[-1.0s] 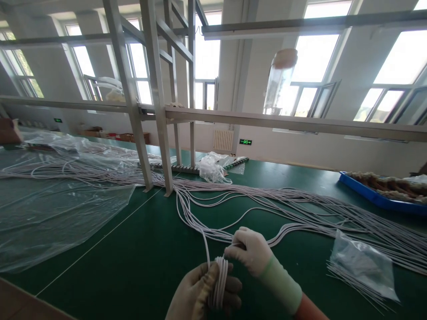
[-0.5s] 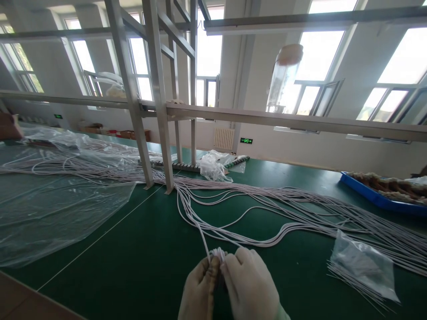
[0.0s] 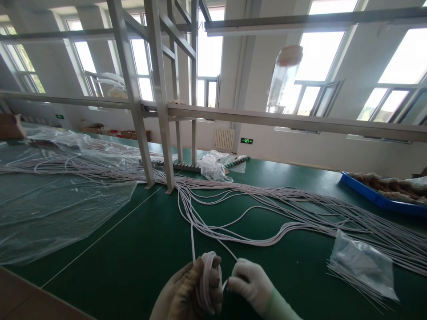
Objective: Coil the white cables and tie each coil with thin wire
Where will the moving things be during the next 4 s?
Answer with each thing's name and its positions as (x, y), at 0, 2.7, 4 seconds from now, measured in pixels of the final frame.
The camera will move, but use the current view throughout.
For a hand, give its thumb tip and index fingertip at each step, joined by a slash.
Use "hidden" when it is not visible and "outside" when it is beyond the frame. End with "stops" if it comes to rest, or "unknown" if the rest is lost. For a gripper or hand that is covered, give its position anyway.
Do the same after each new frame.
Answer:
white cable coil: (209, 283) (219, 289) (221, 289)
right hand: (226, 280)/(232, 287) (220, 246)/(223, 248) (220, 249)/(223, 252)

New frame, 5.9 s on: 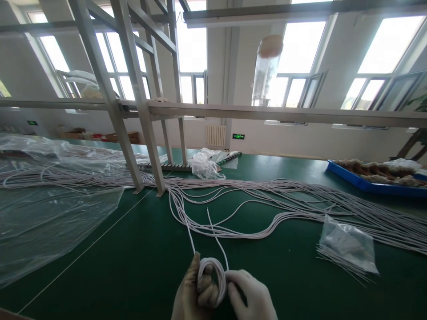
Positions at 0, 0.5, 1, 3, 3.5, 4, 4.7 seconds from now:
white cable coil: (211, 281) (224, 289) (236, 294) hidden hidden (256, 274) (255, 283)
thin wire tie: hidden hidden hidden hidden hidden (286, 261) (255, 277)
left hand: (201, 257)/(207, 267) (218, 264)/(222, 260) unknown
right hand: (229, 285)/(219, 282) (241, 274)/(228, 268) (248, 280)/(240, 275) (287, 268)/(277, 257) (337, 258)/(337, 256) (300, 270)/(291, 270) (266, 274)/(258, 279)

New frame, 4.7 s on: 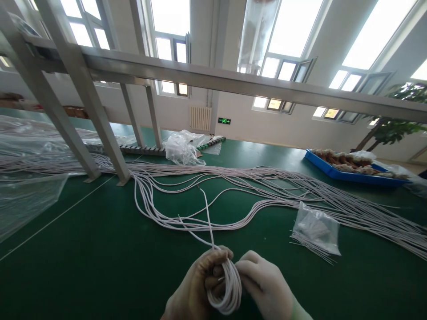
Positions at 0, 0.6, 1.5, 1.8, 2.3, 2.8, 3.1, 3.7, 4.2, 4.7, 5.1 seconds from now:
white cable coil: (225, 286) (222, 272) (228, 279) (229, 281) (227, 280) (224, 280) (223, 283) (223, 286) (221, 286) (225, 280) (221, 278)
thin wire tie: (225, 278) (220, 288) (228, 256) (230, 254) (237, 255) (236, 255) (233, 262) (235, 268) (237, 275) (241, 273) (238, 266)
right hand: (238, 273)/(229, 280) (217, 295)/(227, 244) (234, 259)/(227, 251) (235, 251)/(229, 249) (238, 244)/(234, 238) (241, 254)/(238, 256) (236, 264)/(233, 265) (241, 273)/(242, 281) (242, 276)/(245, 289) (242, 276)/(248, 287) (250, 252)/(247, 265)

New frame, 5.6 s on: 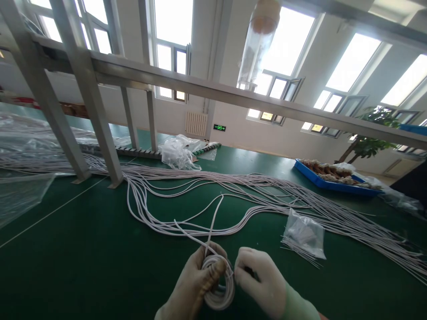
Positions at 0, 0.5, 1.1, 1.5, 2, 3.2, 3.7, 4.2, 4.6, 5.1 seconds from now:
white cable coil: (218, 283) (216, 280) (216, 278) (216, 281) (215, 279) (219, 275) (217, 273) (226, 271) (224, 274) (217, 283)
left hand: (230, 258)/(226, 260) (223, 251)/(221, 253) (227, 254)/(223, 257) (225, 255)/(223, 257) (225, 252)/(222, 256) (231, 261)/(226, 262) (222, 275)/(217, 258) unknown
right hand: (235, 273)/(240, 281) (239, 268)/(231, 259) (233, 262)/(233, 274) (234, 271)/(232, 273) (230, 256)/(234, 270) (225, 258)/(231, 273) unknown

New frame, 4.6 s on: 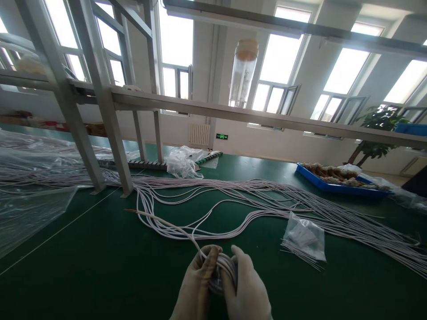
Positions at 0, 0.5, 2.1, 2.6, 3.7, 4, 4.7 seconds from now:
white cable coil: (222, 271) (215, 279) (207, 274) (207, 277) hidden hidden (211, 279)
left hand: (218, 253)/(216, 256) (212, 252)/(212, 256) (205, 251)/(203, 253) (205, 255)/(206, 255) unknown
right hand: (224, 272)/(225, 255) (218, 268)/(213, 265) (217, 274)/(214, 257) (218, 267)/(209, 259) (254, 256)/(247, 250) (305, 258)/(301, 257) (305, 257)/(300, 256)

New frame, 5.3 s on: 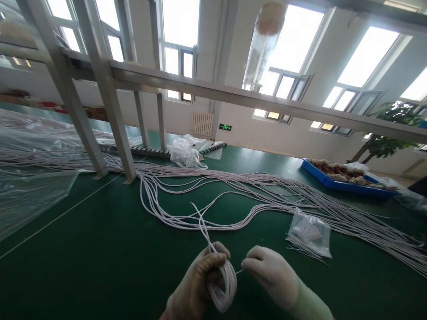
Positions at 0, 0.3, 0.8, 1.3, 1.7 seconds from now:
thin wire tie: (240, 271) (224, 277) (223, 270) (231, 248) (233, 249)
right hand: (250, 266)/(239, 268) (236, 264)/(229, 268) (231, 281)/(226, 247) (226, 273)/(226, 242) (229, 263)/(227, 259)

